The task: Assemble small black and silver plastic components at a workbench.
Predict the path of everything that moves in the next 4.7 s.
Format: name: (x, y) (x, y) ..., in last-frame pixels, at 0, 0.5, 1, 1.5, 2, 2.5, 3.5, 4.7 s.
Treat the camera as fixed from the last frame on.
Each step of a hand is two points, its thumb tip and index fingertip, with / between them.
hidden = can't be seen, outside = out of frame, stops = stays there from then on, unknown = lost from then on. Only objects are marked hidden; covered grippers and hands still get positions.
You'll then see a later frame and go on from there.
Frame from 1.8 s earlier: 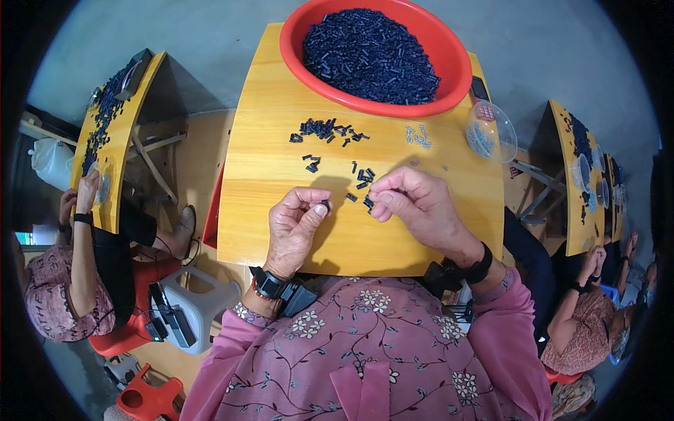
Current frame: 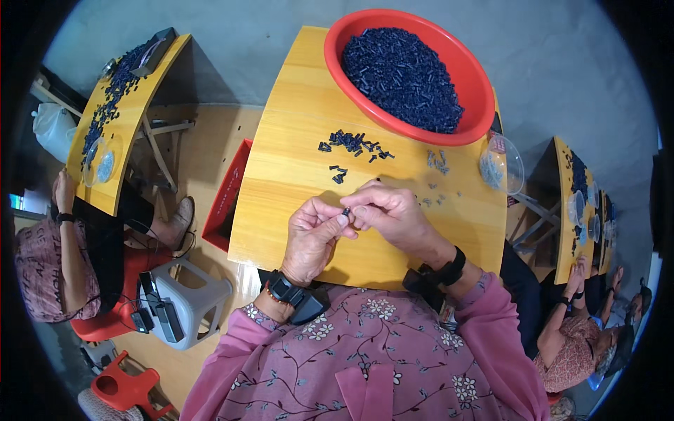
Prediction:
small black plastic insert: (338, 179) (338, 179) (338, 179) (350, 181) (362, 183) (353, 197) (348, 207) (348, 211)
right hand: (356, 210)/(349, 208) (353, 219)/(355, 219) (352, 185)/(349, 183) (342, 184)/(346, 183) (368, 180)/(362, 176) (360, 196)/(354, 192) (354, 204)/(351, 202) (352, 209)/(352, 210)

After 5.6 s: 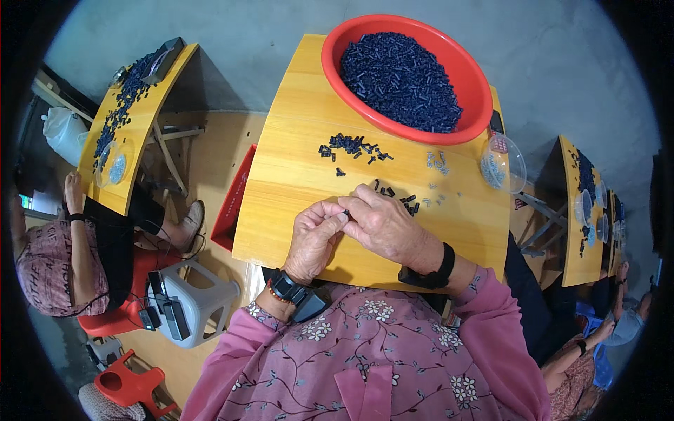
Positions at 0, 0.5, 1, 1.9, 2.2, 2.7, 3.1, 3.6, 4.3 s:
left hand: (344, 216)/(345, 211) (346, 219)/(350, 219) (346, 218)/(349, 219) (196, 207)/(190, 206) (197, 211)/(191, 206) (288, 180)/(289, 172) (311, 163)/(317, 139) (341, 200)/(347, 166) (342, 165)/(345, 130)
right hand: (346, 225)/(348, 208) (347, 229)/(346, 210) (347, 231)/(349, 217) (437, 214)/(440, 211) (424, 212)/(430, 208) (429, 212)/(433, 212) (431, 213)/(435, 212) (438, 236)/(442, 235) (436, 236)/(442, 233)

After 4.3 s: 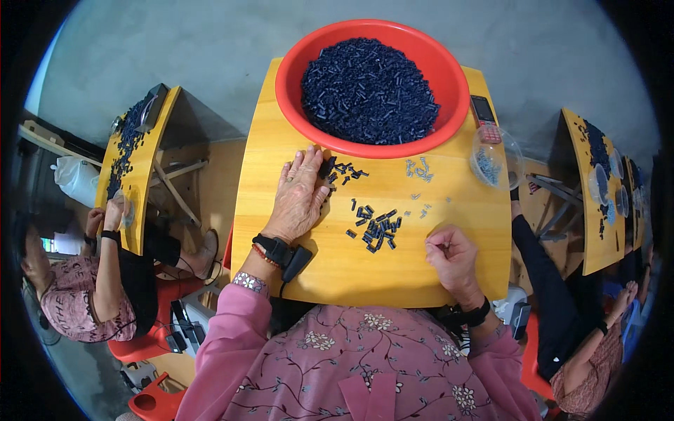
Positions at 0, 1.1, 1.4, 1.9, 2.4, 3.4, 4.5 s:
small black plastic housing: (351, 234) (351, 234) (351, 234) (351, 234) (351, 234) (353, 237) (320, 243)
pile of black plastic inserts: (339, 172) (344, 174) (342, 178) (331, 191) stops
left hand: (322, 188)/(319, 153) (345, 190)/(338, 156) (337, 200)/(330, 168) (308, 222)/(286, 183) (332, 210)/(297, 175) (344, 241)/(349, 233) (322, 247)/(316, 240)
right hand: (428, 247)/(433, 244) (428, 247)/(432, 247) (427, 246)/(432, 247) (429, 245)/(433, 244) (429, 243)/(433, 242) (431, 244)/(428, 240) (343, 237)/(338, 233)

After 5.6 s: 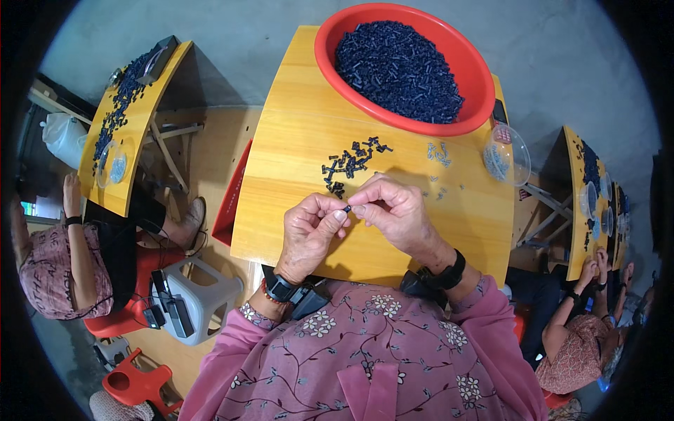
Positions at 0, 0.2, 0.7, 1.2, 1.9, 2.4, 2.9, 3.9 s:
small black plastic housing: (347, 208) (346, 211) (346, 211) (337, 219) (311, 205) stops
left hand: (343, 212)/(343, 211) (343, 214)/(343, 214) (339, 213)/(342, 212) (331, 220)/(332, 219) (307, 207)/(309, 201) (303, 201)/(307, 195) (305, 204)/(307, 197) (308, 203)/(309, 201)
right hand: (358, 209)/(355, 203) (362, 210)/(359, 209) (359, 216)/(355, 209) (353, 220)/(347, 218) (347, 198)/(346, 193) (357, 188)/(352, 183) stops

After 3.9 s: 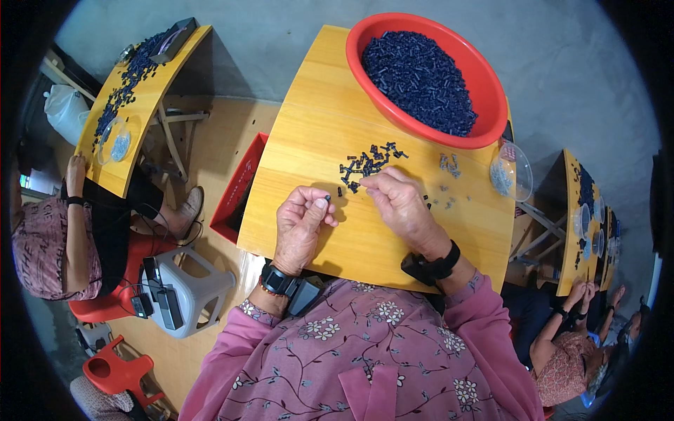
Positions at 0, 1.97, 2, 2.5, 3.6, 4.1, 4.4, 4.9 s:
small black plastic housing: (326, 198) (362, 210) (362, 210) (362, 212) (364, 226) hidden hidden hidden
small black plastic insert: (355, 186) (367, 207) (367, 207) (365, 209) hidden hidden hidden hidden
left hand: (323, 200)/(324, 198) (359, 212)/(360, 210) (359, 212)/(359, 210) (358, 213)/(358, 213) (356, 224)/(362, 228) (366, 224)/(368, 227) (364, 222)/(364, 227) (276, 183)/(276, 182)
right hand: (373, 192)/(369, 186) (376, 207)/(373, 204) (376, 207)/(373, 204) (374, 208)/(372, 208) (364, 235)/(368, 221) (367, 238)/(377, 227) (366, 239)/(374, 233) (430, 216)/(429, 205)

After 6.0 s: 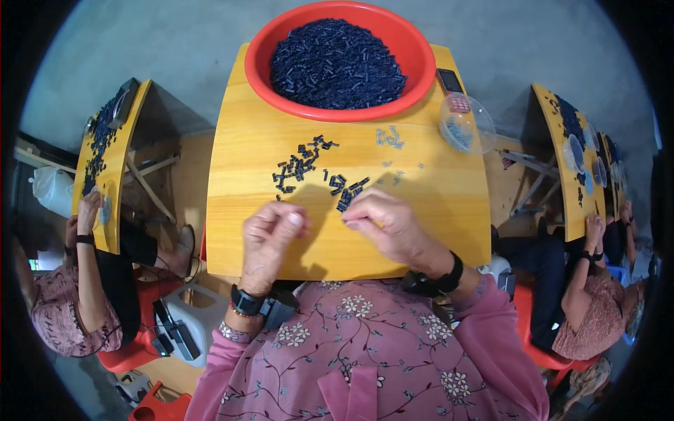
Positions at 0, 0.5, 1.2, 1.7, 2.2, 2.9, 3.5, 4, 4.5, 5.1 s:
small black plastic housing: (346, 209) (324, 224) (322, 221) (319, 219) (317, 221) (320, 221) (321, 222) (297, 219) (278, 217) (281, 217)
tiny silver spring: (396, 180) (396, 180) (396, 180) (392, 183) (323, 217) (320, 220) hidden hidden hidden hidden
left hand: (296, 216)/(301, 213) (321, 224)/(322, 218) (320, 224)/(321, 218) (318, 222)/(319, 216) (320, 226)/(316, 219) (322, 226)/(316, 219) (323, 225)/(318, 220) (302, 224)/(294, 219) (281, 220)/(277, 216) (280, 221)/(280, 214)
right hand: (354, 222)/(347, 213) (362, 222)/(358, 210) (407, 174)/(406, 171) (396, 187)/(398, 183) (332, 215)/(325, 212) (325, 220)/(322, 217) (333, 222)/(327, 219) (322, 206)/(317, 202) (302, 190)/(295, 188) (302, 203)/(295, 196)

